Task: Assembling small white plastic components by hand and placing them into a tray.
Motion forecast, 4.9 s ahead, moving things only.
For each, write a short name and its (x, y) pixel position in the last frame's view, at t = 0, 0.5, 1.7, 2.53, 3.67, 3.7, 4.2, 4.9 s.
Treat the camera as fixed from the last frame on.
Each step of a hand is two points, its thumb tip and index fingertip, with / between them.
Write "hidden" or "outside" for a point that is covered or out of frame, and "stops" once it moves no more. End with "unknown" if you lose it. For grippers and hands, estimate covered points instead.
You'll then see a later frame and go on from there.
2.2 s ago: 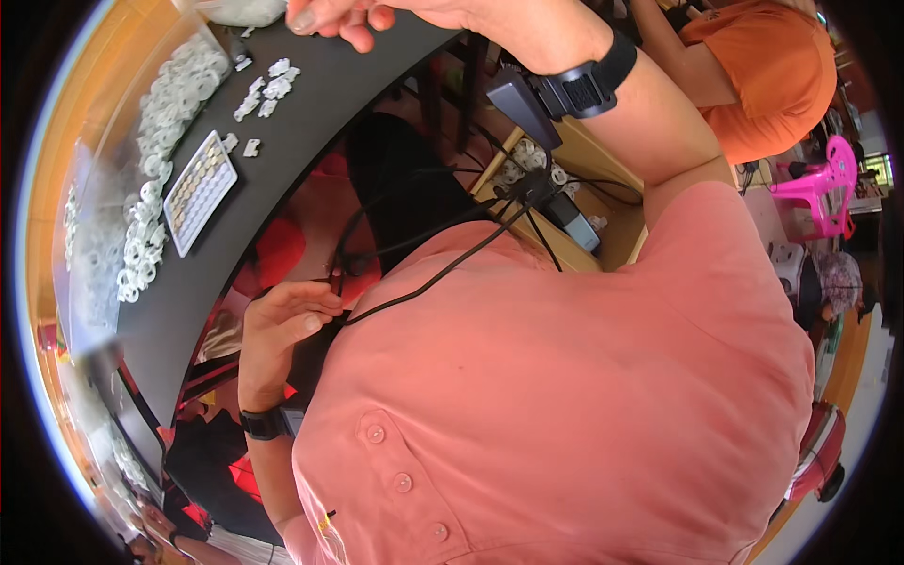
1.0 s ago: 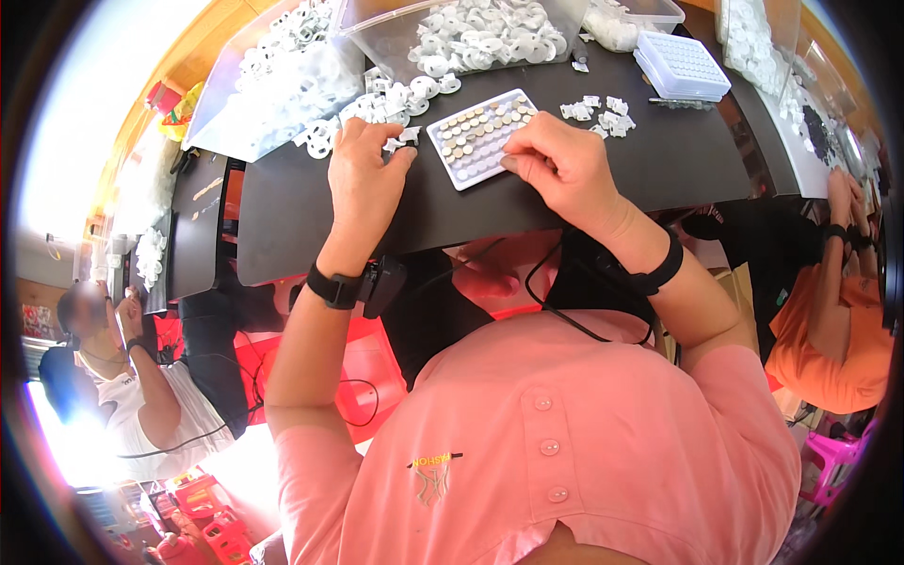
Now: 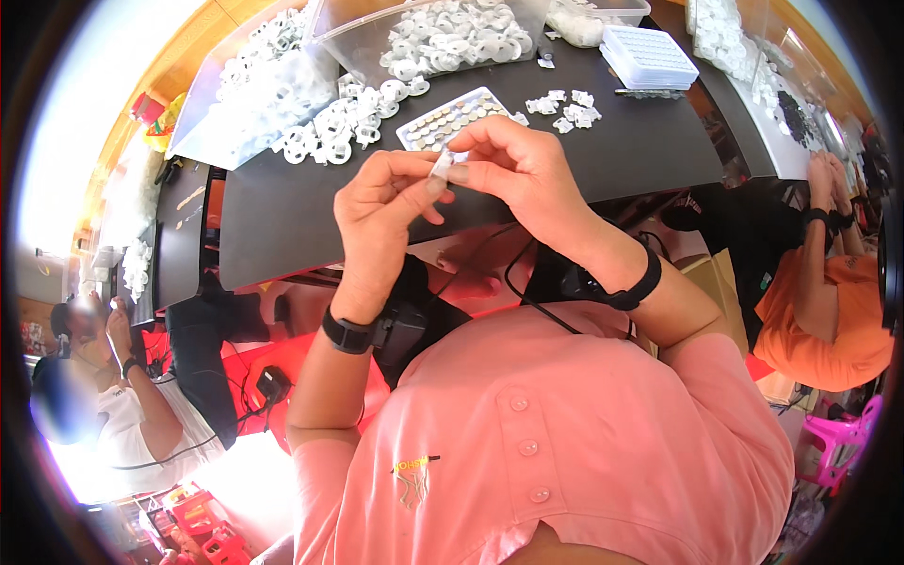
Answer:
white round plastic housing: (442, 164) (454, 164) (441, 181) (392, 173) (389, 154) (389, 149) (398, 142) (403, 159)
silver button cell battery: hidden hidden hidden (431, 143) (407, 181) (397, 189) (397, 226) (398, 247)
left hand: (432, 180)/(435, 167) (456, 193)/(450, 182) (423, 189)/(434, 176) (373, 180)/(389, 168) (372, 160)/(385, 151) (370, 154)/(383, 146) (374, 145)/(394, 142) (380, 163)/(397, 152)
right hand: (456, 169)/(462, 160) (468, 173)/(467, 163) (461, 169)/(462, 163) (447, 145)/(448, 142) (425, 176)/(422, 167) (411, 188)/(409, 180) (410, 232)/(405, 223) (415, 243)/(404, 242)

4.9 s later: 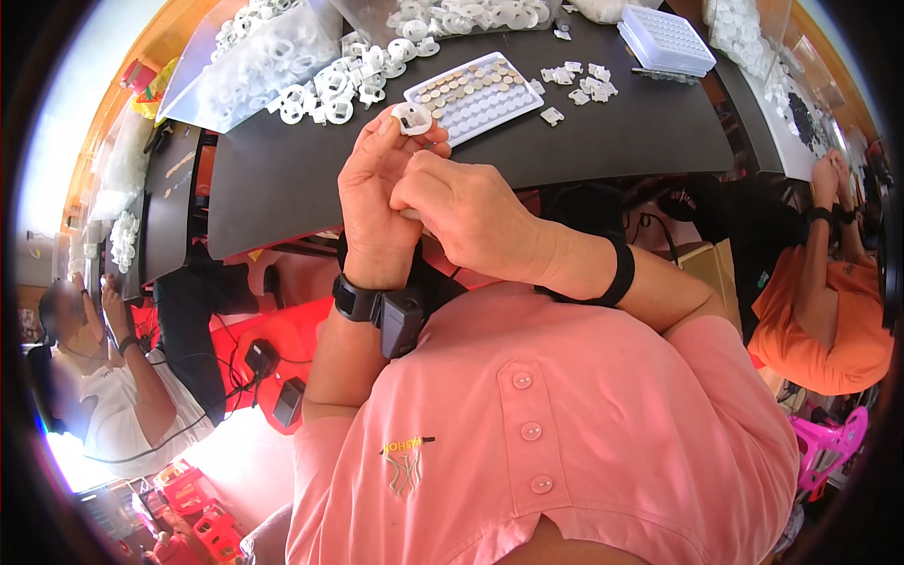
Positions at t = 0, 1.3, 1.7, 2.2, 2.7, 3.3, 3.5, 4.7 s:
white round plastic housing: (411, 119) (417, 151) (419, 149) (395, 135) (401, 138) (405, 136) (404, 137) (406, 146)
silver button cell battery: (401, 212) (417, 153) (419, 149) (397, 136) (404, 140) hidden hidden hidden
silver button cell battery: hidden hidden hidden (428, 114) (430, 108) (408, 133) (409, 136) (406, 143)
left hand: (385, 122)/(404, 111) (399, 153)/(414, 135) (403, 149)/(418, 132) (371, 136)/(392, 121) (376, 140)/(400, 124) (382, 133)/(408, 123) (382, 134)/(409, 124) (388, 141)/(410, 128)
right hand: (420, 208)/(409, 207) (422, 152)/(434, 152) (424, 146)/(426, 141) (447, 107)/(444, 103) (445, 110)/(447, 106) (424, 127)/(424, 120) (413, 136)/(422, 136) (410, 141)/(420, 135)

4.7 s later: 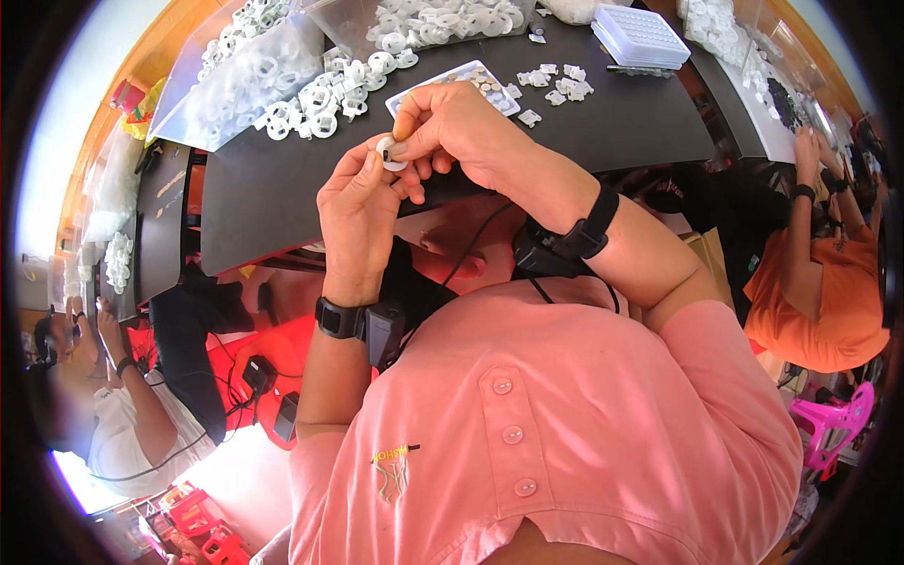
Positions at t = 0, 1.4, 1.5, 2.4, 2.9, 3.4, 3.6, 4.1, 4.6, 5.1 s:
white round plastic housing: (391, 154) (445, 140) (445, 140) (454, 139) (455, 144) (456, 146) (459, 146) (456, 145) (451, 150) (450, 151)
left hand: (373, 151)/(394, 137) (434, 148)/(447, 116) (441, 150)/(448, 117) (464, 150)/(459, 121) (464, 152)/(461, 124) (470, 156)/(460, 127) (470, 154)/(466, 126) (447, 151)/(456, 122) (440, 156)/(449, 125) (437, 158)/(445, 127)
right hand: (395, 150)/(404, 143) (464, 134)/(463, 131) (467, 136)/(460, 132) (471, 146)/(468, 137) (470, 151)/(469, 142) (474, 150)/(476, 142) (474, 155)/(476, 144) (571, 122)/(564, 117) (550, 133)/(546, 126) (544, 131)/(554, 125)

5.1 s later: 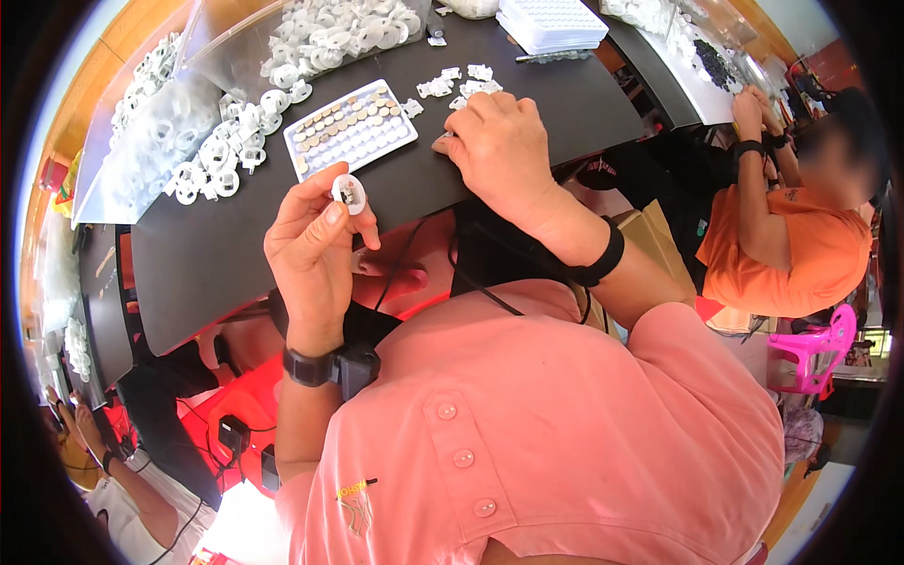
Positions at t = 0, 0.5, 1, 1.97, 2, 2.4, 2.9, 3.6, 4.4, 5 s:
white round plastic housing: (349, 194) (339, 190) (332, 187) (327, 189) (328, 188) (332, 189) (335, 186) outside hidden hidden
white round plastic housing: (226, 184) (226, 184) (226, 184) (226, 184) (226, 184) (226, 184) (226, 184) (226, 184) (226, 184) (234, 202)
small white plastic cover: (445, 137) (464, 131) (446, 140) (331, 182) (332, 181) (335, 188) (336, 184) hidden hidden hidden
left hand: (336, 205)/(340, 168) (319, 202)/(334, 173) (303, 193)/(332, 166) (296, 187)/(326, 164) (297, 188)/(327, 165) (302, 191)/(326, 164) (305, 184)/(339, 165) (257, 184)/(274, 157) (226, 163)/(198, 150) (237, 200)/(226, 191)
right hand: (452, 143)/(462, 136) (469, 134)/(474, 120) (455, 136)/(457, 126) (336, 176)/(327, 174) (336, 175)/(327, 173) (336, 181)/(334, 171) (334, 191)/(324, 176) outside (386, 182)/(382, 175) (389, 184)/(385, 175)

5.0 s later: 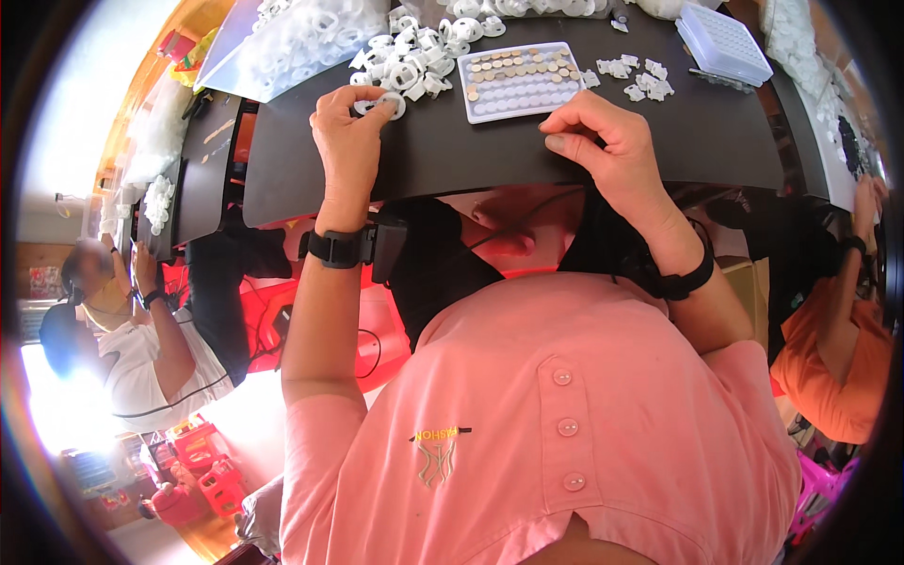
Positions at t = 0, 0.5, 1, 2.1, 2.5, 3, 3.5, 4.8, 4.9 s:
white round plastic housing: (388, 106) (453, 123) (489, 147) (437, 115) (430, 122) (441, 120) (447, 124) (468, 131) (467, 131)
silver button cell battery: hidden hidden hidden (479, 87) (476, 96) (458, 105) (453, 121) (467, 130) (466, 132)
left hand: (391, 106)/(380, 95) (430, 114)/(436, 110) (472, 125)/(482, 118) (416, 118)/(440, 100) (411, 126)/(432, 105) (417, 122)/(444, 102) (427, 123)/(446, 106) (444, 130)/(460, 115) (442, 131)/(458, 114)
right hand: (555, 140)/(554, 130) (532, 126)/(528, 113) (499, 131)/(498, 123) (500, 79)/(490, 75) (485, 95)/(485, 94) (473, 106)/(469, 99) (471, 116)/(463, 111) (481, 130)/(484, 127) (474, 136)/(480, 131)

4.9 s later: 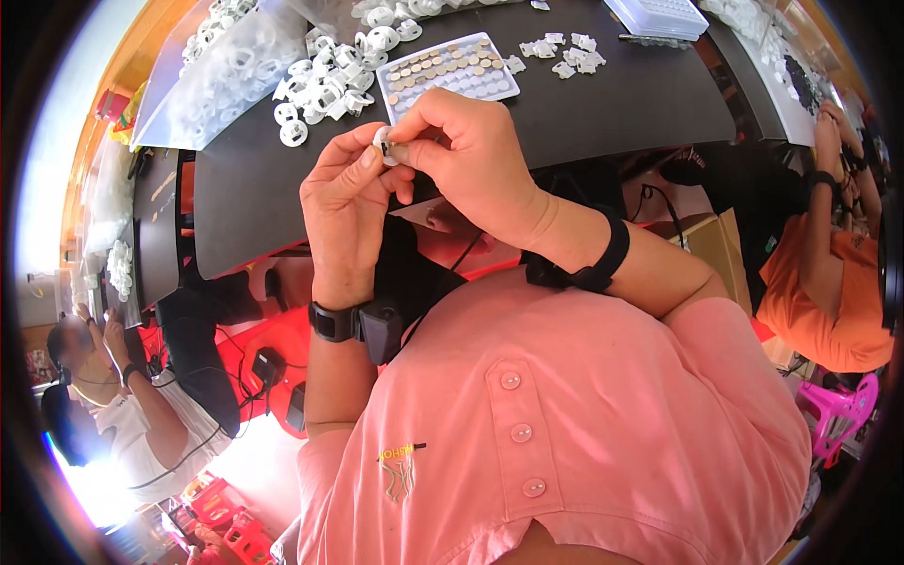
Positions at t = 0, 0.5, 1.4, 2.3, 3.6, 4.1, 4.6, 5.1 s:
white round plastic housing: (388, 145) (390, 145) (369, 144) (371, 136) (374, 136) (407, 132) (437, 122) (438, 124)
silver button cell battery: (390, 145) (390, 145) (371, 149) hidden hidden hidden hidden hidden
silver button cell battery: hidden hidden (398, 103) (371, 130) (373, 135) (408, 131) hidden hidden
left hand: (367, 149)/(381, 128) (368, 148)/(385, 125) (340, 150)/(364, 123) (346, 142)/(369, 120) (350, 137)/(374, 119) (387, 138)/(405, 112) (440, 135)/(442, 102) (444, 139)/(441, 105)
right hand: (400, 148)/(405, 142) (391, 140)/(397, 135) (404, 95)/(404, 92) (385, 129)/(384, 120) (372, 136)/(385, 128) (405, 126)/(412, 113) (452, 126)/(461, 121) (454, 122)/(464, 123)

